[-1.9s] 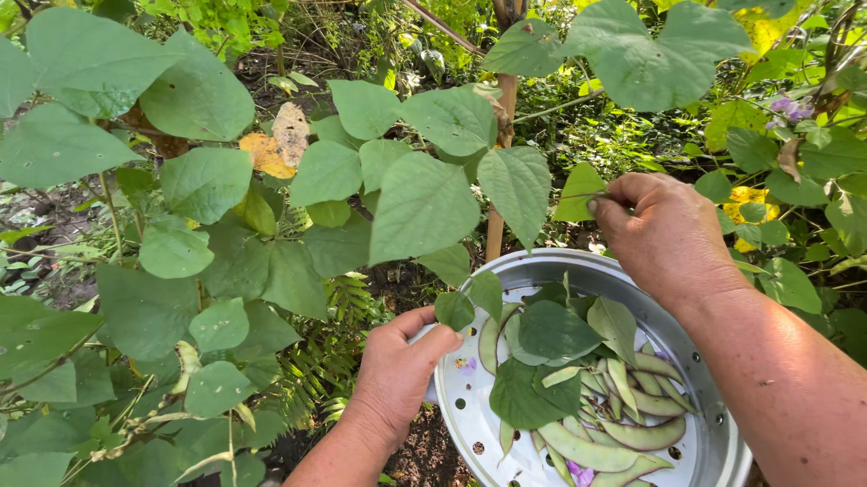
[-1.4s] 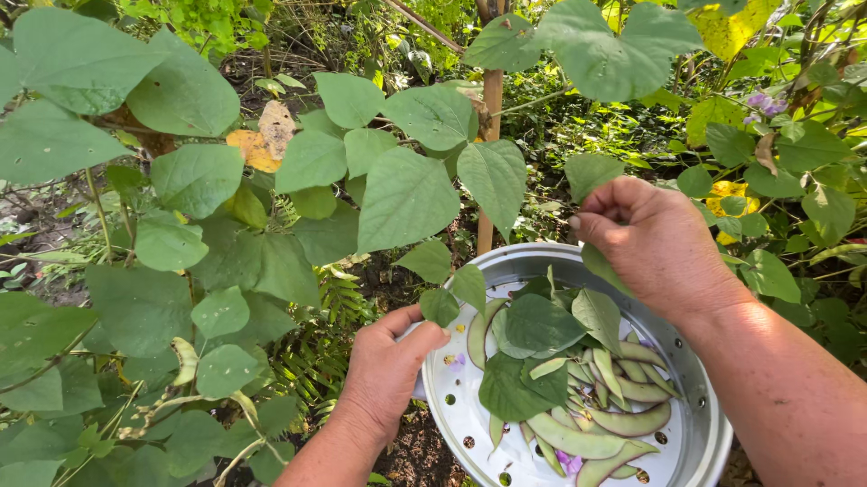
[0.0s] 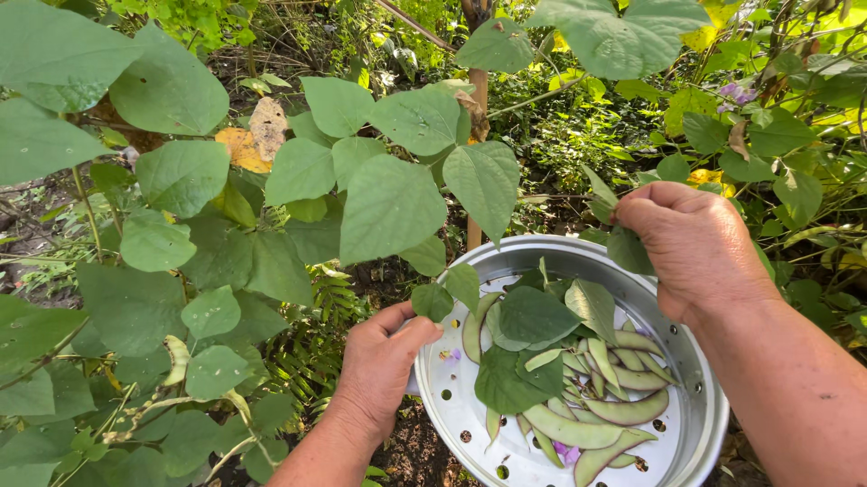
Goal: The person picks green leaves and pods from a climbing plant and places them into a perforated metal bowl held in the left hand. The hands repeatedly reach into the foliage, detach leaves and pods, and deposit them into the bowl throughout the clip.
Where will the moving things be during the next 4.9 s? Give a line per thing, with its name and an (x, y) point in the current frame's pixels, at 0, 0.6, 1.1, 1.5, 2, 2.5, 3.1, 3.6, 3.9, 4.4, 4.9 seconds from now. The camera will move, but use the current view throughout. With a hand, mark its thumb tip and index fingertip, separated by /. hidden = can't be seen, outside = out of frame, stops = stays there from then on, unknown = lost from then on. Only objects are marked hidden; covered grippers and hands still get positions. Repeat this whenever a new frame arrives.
perforated metal bowl: (570, 368) (575, 372) (582, 374) (588, 371) (587, 364) (587, 367) (589, 365) (578, 365) (571, 363) (573, 366) (575, 370)
bunch of small green leaves: (616, 230) (610, 269) (613, 208) (613, 206) (602, 177) (607, 292) (587, 271) (571, 255) (561, 245) (565, 248) (611, 196)
left hand: (434, 330)/(445, 316) (442, 327)/(452, 314) (451, 327)/(460, 317) (456, 321)/(467, 312) (454, 317)/(462, 306) (454, 318)/(462, 306) (448, 318)/(457, 306) (438, 321)/(449, 308) (431, 323)/(441, 308) (432, 323)/(442, 311) (431, 327)/(443, 324)
right hand: (619, 205)/(612, 210) (591, 242)/(588, 243) (607, 252)/(583, 251) (606, 246)/(590, 251) (624, 236)/(589, 232) (596, 219)/(605, 229) (618, 201)/(612, 188) (612, 241)/(585, 232) (582, 230)/(570, 220) (584, 238)/(573, 234) (651, 185)/(633, 184)

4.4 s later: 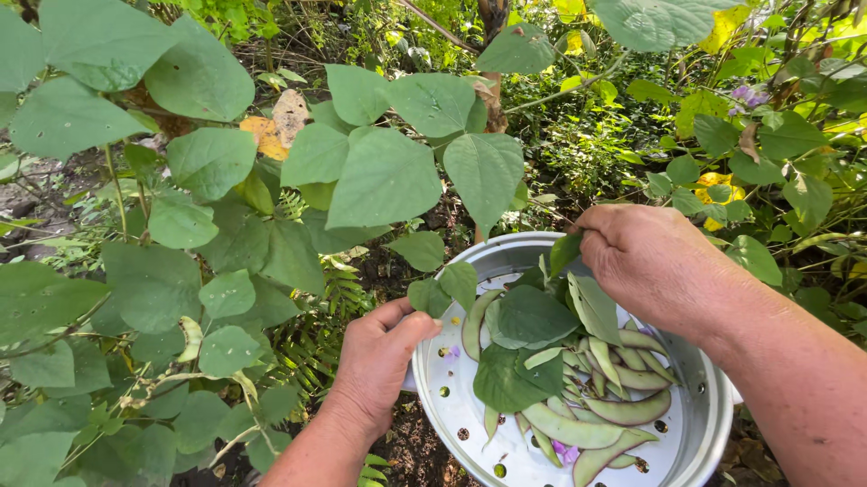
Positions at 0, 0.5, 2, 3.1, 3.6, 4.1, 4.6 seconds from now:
perforated metal bowl: (572, 368) (574, 372) (522, 398) (546, 417) (549, 416) (567, 413) (570, 408)
bunch of small green leaves: (565, 252) (610, 201) (511, 342) (565, 279) (563, 275) (568, 262) (570, 322)
left hand: (432, 324)/(443, 313) (432, 328)/(444, 326) (390, 330)/(411, 309) (432, 316)/(449, 304) (470, 314)/(454, 251) (485, 292)/(466, 279) (487, 290)/(470, 276)
right hand: (583, 242)/(573, 238) (649, 190)/(631, 188) (510, 311)/(490, 304) (549, 307)/(553, 251) (545, 308)/(552, 244) (563, 283)/(564, 237) (667, 108)/(584, 145)

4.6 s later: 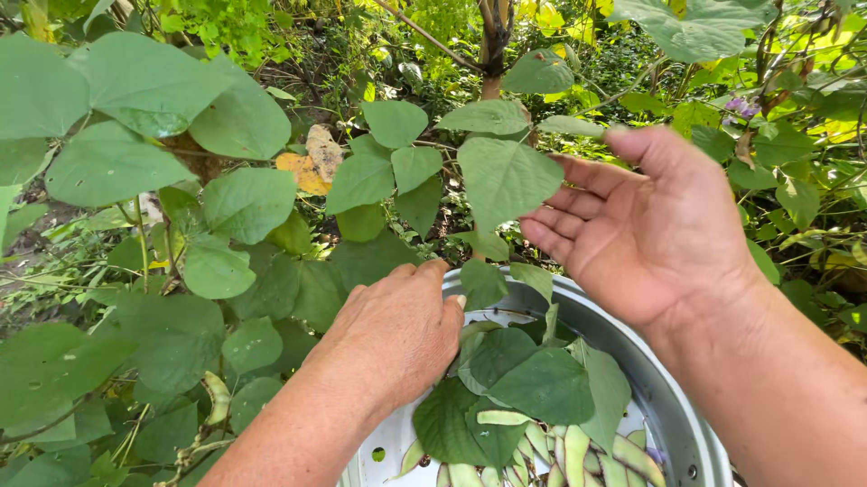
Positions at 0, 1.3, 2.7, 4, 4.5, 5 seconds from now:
perforated metal bowl: (531, 417) (524, 420) (518, 415) (489, 412) (502, 414) (505, 412)
bunch of broad green leaves: (572, 127) (541, 245) (532, 212) (473, 248) (496, 276) (464, 226)
left hand: (451, 302)/(434, 286) (447, 303)/(437, 290) (443, 305)/(421, 293) (410, 313)/(388, 295) (424, 311)/(402, 292) (431, 312)/(405, 293)
right hand: (618, 130)/(543, 160) (521, 219)/(514, 211) (535, 170)/(507, 180) (483, 187)/(465, 181) (482, 224)/(450, 209) (493, 228)/(482, 227)

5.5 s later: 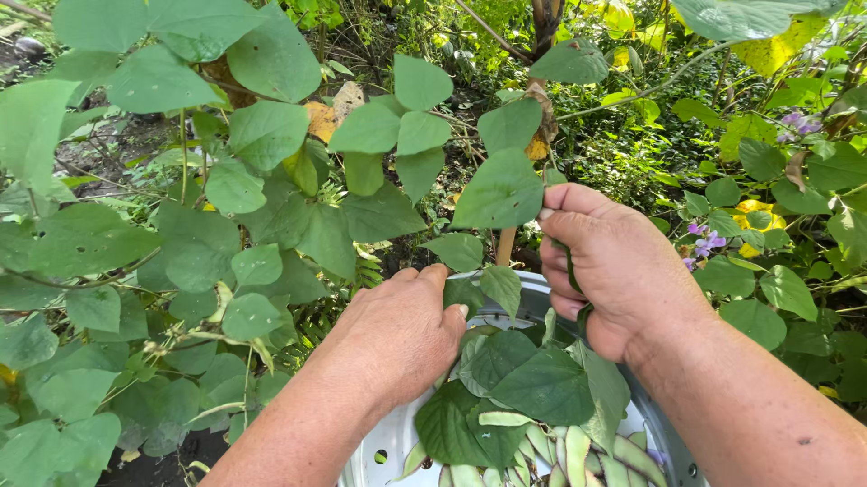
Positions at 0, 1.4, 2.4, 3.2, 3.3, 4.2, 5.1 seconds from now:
perforated metal bowl: (523, 422) (519, 447) (465, 451) (445, 452) stops
bunch of broad green leaves: (512, 198) (490, 367) (435, 370) (409, 383) (409, 382) hidden hidden
vine sprig with buds: (206, 335) (206, 335) (423, 264) (369, 321) (374, 318) (382, 377) (379, 393)
left hand: (456, 310)/(434, 293) (447, 337)/(431, 324) (388, 347)/(376, 330) (358, 349)/(349, 310) (357, 348)/(350, 313) (372, 346)/(354, 373) (359, 349)/(346, 369)
right hand: (542, 220)/(528, 217) (476, 301)/(471, 319) (440, 274)/(416, 251) (380, 339)/(382, 329) (389, 336)/(393, 341) (390, 374)/(366, 375) (402, 387)/(383, 389)

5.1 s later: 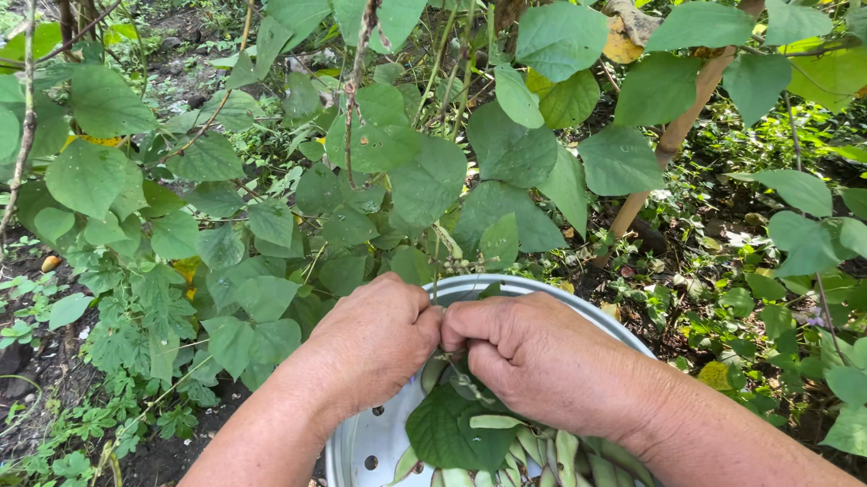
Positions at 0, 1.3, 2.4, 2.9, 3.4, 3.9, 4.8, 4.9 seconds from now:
bunch of pale green bean pods: (448, 242) (454, 234) hidden hidden hidden hidden (542, 346) (540, 344)
vine sprig with buds: (454, 358) (450, 297) (458, 301) (458, 292) (460, 293) (461, 292) (456, 285) (456, 285)
left hand: (435, 314)/(420, 333) (447, 333)/(425, 343) (445, 332)/(427, 342) (447, 330)/(424, 342) (448, 330)/(426, 338) (459, 332)/(429, 340) (467, 325)/(431, 338) (465, 326)/(431, 338)
right hand: (477, 356)/(457, 356) (493, 291)/(445, 255) (493, 322)/(453, 276) (484, 304)/(485, 268) (482, 296)/(500, 272) (489, 282)/(494, 272) (473, 280)/(457, 263) (469, 283)/(450, 269)

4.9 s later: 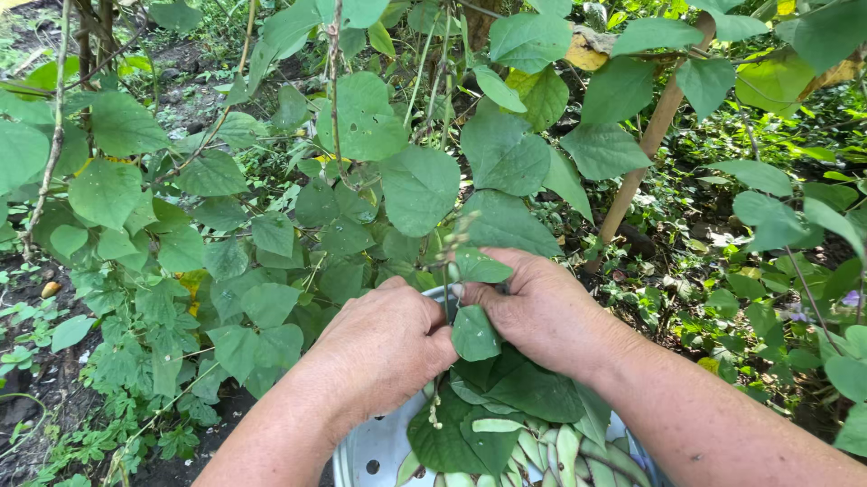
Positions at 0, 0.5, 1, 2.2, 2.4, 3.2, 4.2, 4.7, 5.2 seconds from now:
perforated metal bowl: (516, 427) (506, 430) (505, 432) (509, 425) (512, 426) (518, 429) (506, 425) (492, 423) (500, 418)
bunch of broad green leaves: hidden hidden hidden hidden hidden (482, 361) (443, 345) (425, 348) (437, 342)
bunch of pale green bean pods: (530, 353) (522, 348) (512, 342) (539, 351) (540, 346) (527, 373) (501, 366) (484, 369) (494, 365)
vine sprig with buds: (447, 295) (433, 297) (436, 303) (444, 293) (446, 294) (446, 288) (412, 259) (366, 251) (379, 229)
left hand: (456, 335)/(423, 348) (435, 352)/(414, 355) (445, 347)/(417, 359) (446, 340)/(424, 352) (447, 339)/(426, 354) (444, 329)/(427, 350) (403, 288)/(398, 329) (379, 323)/(374, 328) (392, 316)/(389, 326)
right hand: (459, 293)/(441, 279) (435, 294)/(425, 291) (472, 289)/(453, 284) (478, 279)/(475, 292) (482, 280)/(481, 292) (498, 268)/(477, 273) (463, 203)/(454, 210) (393, 163)/(388, 144) (366, 156)/(394, 154)

